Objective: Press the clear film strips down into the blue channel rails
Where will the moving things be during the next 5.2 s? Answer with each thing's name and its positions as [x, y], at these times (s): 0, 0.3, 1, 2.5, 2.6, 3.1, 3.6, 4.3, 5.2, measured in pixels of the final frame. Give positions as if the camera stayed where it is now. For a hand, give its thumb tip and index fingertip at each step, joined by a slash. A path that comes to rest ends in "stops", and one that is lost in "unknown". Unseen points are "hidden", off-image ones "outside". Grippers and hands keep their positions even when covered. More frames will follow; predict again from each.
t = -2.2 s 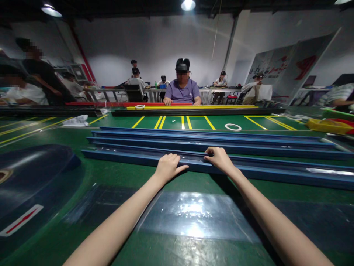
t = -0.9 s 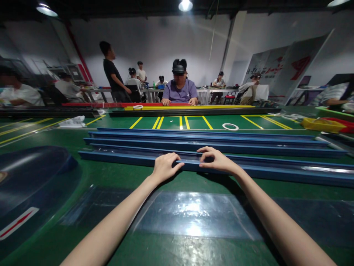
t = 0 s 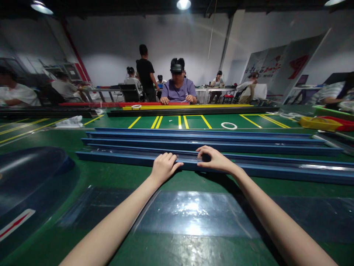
blue channel rail with clear film strip: [208, 164] [208, 164] [225, 166] [227, 167] [230, 168] stops
right hand: [198, 165]/[198, 159] [195, 169]/[194, 151] [222, 172]/[211, 155] [205, 170]/[200, 155] [208, 170]/[204, 155] [210, 168]/[207, 156] [208, 160]/[210, 158] [208, 159]/[211, 158] [206, 164]/[208, 161]

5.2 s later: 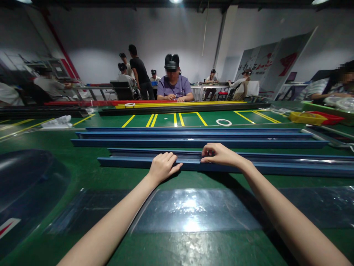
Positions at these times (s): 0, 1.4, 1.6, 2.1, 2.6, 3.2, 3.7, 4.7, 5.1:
blue channel rail with clear film strip: [227, 165] [227, 165] [226, 165] [225, 165] [225, 165] [226, 166] [221, 176] [206, 174] [205, 173]
left hand: [182, 164]/[175, 161] [182, 164]/[173, 163] [182, 164]/[172, 163] [177, 166]/[166, 161] [175, 165]/[164, 162] [175, 166]/[165, 162] [174, 176]/[165, 174] [154, 166]/[148, 175] [154, 166]/[149, 174]
right hand: [202, 160]/[204, 158] [202, 166]/[205, 164] [202, 165]/[205, 164] [202, 165]/[205, 164] [202, 166]/[203, 165] [196, 165]/[196, 168] [202, 175]/[202, 179] [164, 158]/[169, 163] [164, 158]/[168, 162]

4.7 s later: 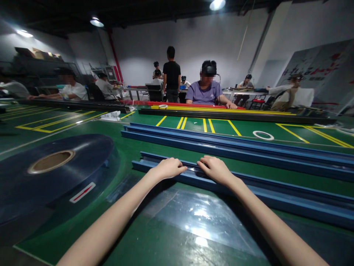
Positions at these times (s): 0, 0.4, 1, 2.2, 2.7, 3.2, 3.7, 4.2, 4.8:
left hand: [188, 168]/[180, 175] [187, 168]/[180, 175] [188, 168]/[181, 175] [155, 158]/[152, 165] unknown

